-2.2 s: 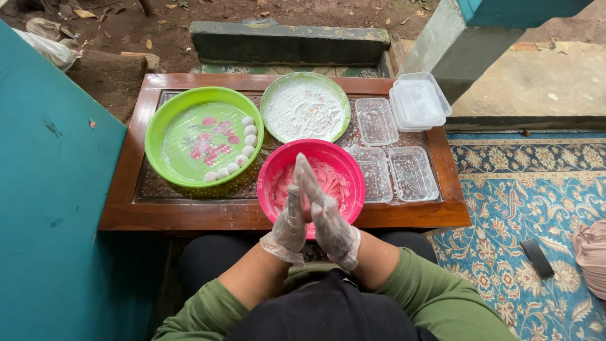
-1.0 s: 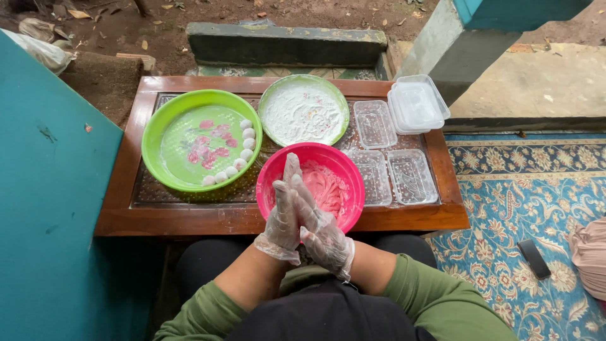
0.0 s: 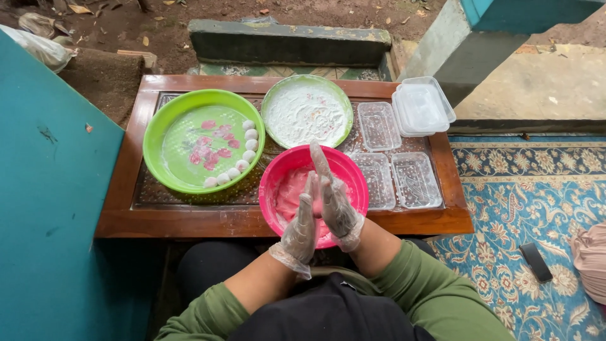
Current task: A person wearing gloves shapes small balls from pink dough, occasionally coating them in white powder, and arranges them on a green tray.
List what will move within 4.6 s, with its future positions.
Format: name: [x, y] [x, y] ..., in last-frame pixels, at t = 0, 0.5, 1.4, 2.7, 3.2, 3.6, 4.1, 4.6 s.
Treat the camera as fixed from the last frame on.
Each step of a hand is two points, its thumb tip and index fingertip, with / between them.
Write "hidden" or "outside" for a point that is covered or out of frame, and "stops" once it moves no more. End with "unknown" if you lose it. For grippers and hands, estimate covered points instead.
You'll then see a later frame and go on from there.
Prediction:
small pink dough ball: [317, 206] [309, 219] [323, 127] [304, 105] hidden hidden hidden hidden
left hand: [309, 199]/[312, 175] [315, 205]/[303, 163] [270, 208]/[258, 187] stops
right hand: [318, 178]/[313, 146] [299, 207]/[289, 198] [321, 109]/[319, 116] [302, 109]/[309, 95] [309, 129]/[304, 112] [286, 136]/[278, 122] [286, 115]/[284, 98] [299, 118]/[298, 100]

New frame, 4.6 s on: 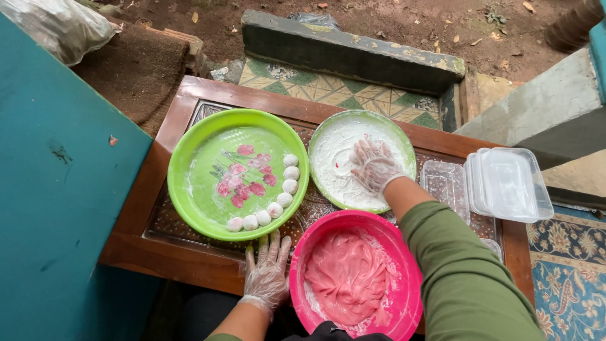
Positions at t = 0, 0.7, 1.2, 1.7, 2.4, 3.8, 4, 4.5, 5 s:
small pink dough ball: hidden hidden [348, 182] [348, 172] [281, 188] [224, 219] stops
left hand: [297, 268]/[287, 238] [296, 267]/[287, 238] [295, 266]/[288, 238] [296, 267]/[287, 239] [297, 271]/[287, 241] [293, 271]/[283, 239] [286, 271]/[277, 241] outside/[332, 326] [322, 336]/[310, 319]
right hand: [351, 171]/[353, 146] [350, 173]/[351, 150] [370, 179]/[364, 177] [344, 188]/[347, 171] [270, 198]/[273, 188] [280, 214]/[275, 204] [348, 250]/[344, 243] [346, 264]/[346, 246] [325, 256]/[328, 247]

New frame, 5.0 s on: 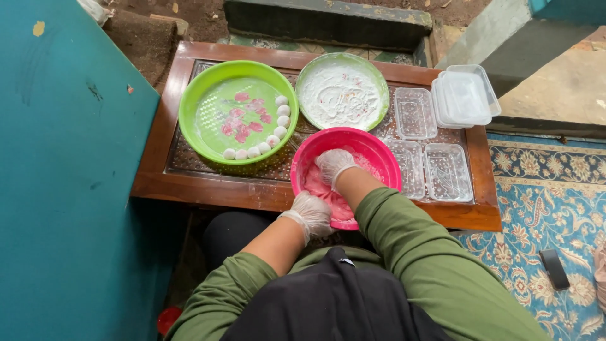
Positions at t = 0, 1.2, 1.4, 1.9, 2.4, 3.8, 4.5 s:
piece of pink dough: hidden hidden hidden [360, 158] [364, 162] [342, 179] [347, 187]
left hand: [323, 227]/[312, 218] [336, 222]/[324, 215] [339, 223]/[327, 215] [343, 228]/[333, 216] [346, 173]/[346, 152] [333, 171]/[340, 160] [346, 187]/[350, 182]
right hand: [320, 172]/[322, 167] [348, 168]/[343, 163] [344, 173]/[340, 170] [354, 154]/[352, 146] [367, 159]/[363, 137] [363, 181]/[369, 155] [352, 188]/[350, 168]

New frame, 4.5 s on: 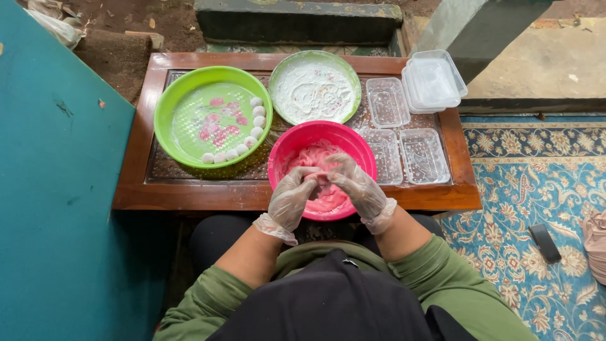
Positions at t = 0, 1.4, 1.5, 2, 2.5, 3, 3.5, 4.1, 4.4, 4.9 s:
piece of pink dough: [319, 176] [314, 186] [316, 190] [325, 187] [321, 185] [322, 199] [330, 189] [320, 195] [323, 193] [327, 189]
left hand: [318, 176]/[323, 172] [315, 182]/[316, 182] [320, 182]/[321, 182] [321, 187]/[318, 192] [308, 176]/[326, 181] [323, 182]/[324, 186] [314, 188]/[317, 191] [313, 183]/[318, 183] [325, 183]/[330, 184] [312, 184]/[318, 187]
right hand: [323, 176]/[320, 157] [316, 196]/[314, 162] [318, 199]/[316, 169] [333, 191]/[331, 185] [326, 183]/[323, 172] [319, 203]/[313, 184] [342, 190]/[340, 184] [319, 204]/[312, 176] [319, 201]/[316, 190] [339, 189]/[337, 185]

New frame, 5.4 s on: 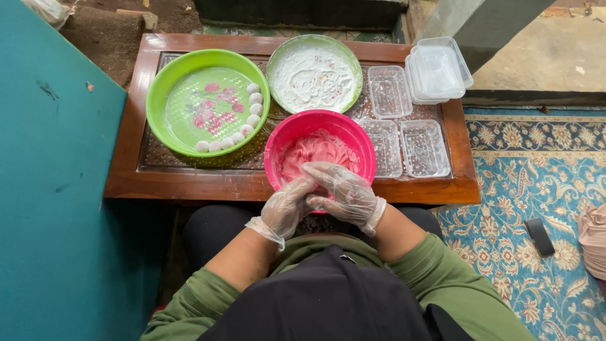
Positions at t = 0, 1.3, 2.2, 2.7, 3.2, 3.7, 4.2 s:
piece of pink dough: [317, 190] [311, 185] [302, 178] [292, 179] stops
left hand: [313, 180]/[315, 175] [305, 176]/[306, 180] [282, 166]/[311, 178] [286, 175]/[291, 172] [286, 173]/[291, 174] [279, 168]/[299, 169] [280, 169]/[295, 172]
right hand: [309, 197]/[303, 166] [308, 192]/[301, 164] [325, 174]/[326, 164] [321, 162]/[319, 152] [313, 154]/[315, 157] [319, 143]/[312, 142] [314, 152]/[315, 154]

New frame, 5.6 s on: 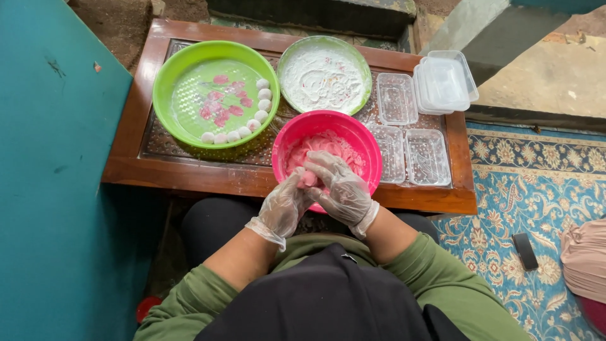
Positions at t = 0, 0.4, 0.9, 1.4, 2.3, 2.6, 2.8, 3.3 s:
piece of pink dough: [308, 178] [321, 179] [314, 180] [323, 189] [322, 184] [320, 185] [319, 179] [311, 186]
left hand: [304, 167]/[317, 167] [317, 176]/[321, 181] [314, 176]/[322, 177] [324, 178]/[328, 184] [316, 178]/[319, 178] [322, 174]/[322, 152] [304, 164]/[317, 152] [306, 161]/[308, 148]
right hand: [309, 191]/[304, 165] [323, 186]/[325, 178] [318, 189]/[312, 170] [318, 198]/[316, 177] [319, 196]/[318, 162] [315, 195]/[315, 179] [324, 183]/[323, 173] [317, 200]/[316, 165]

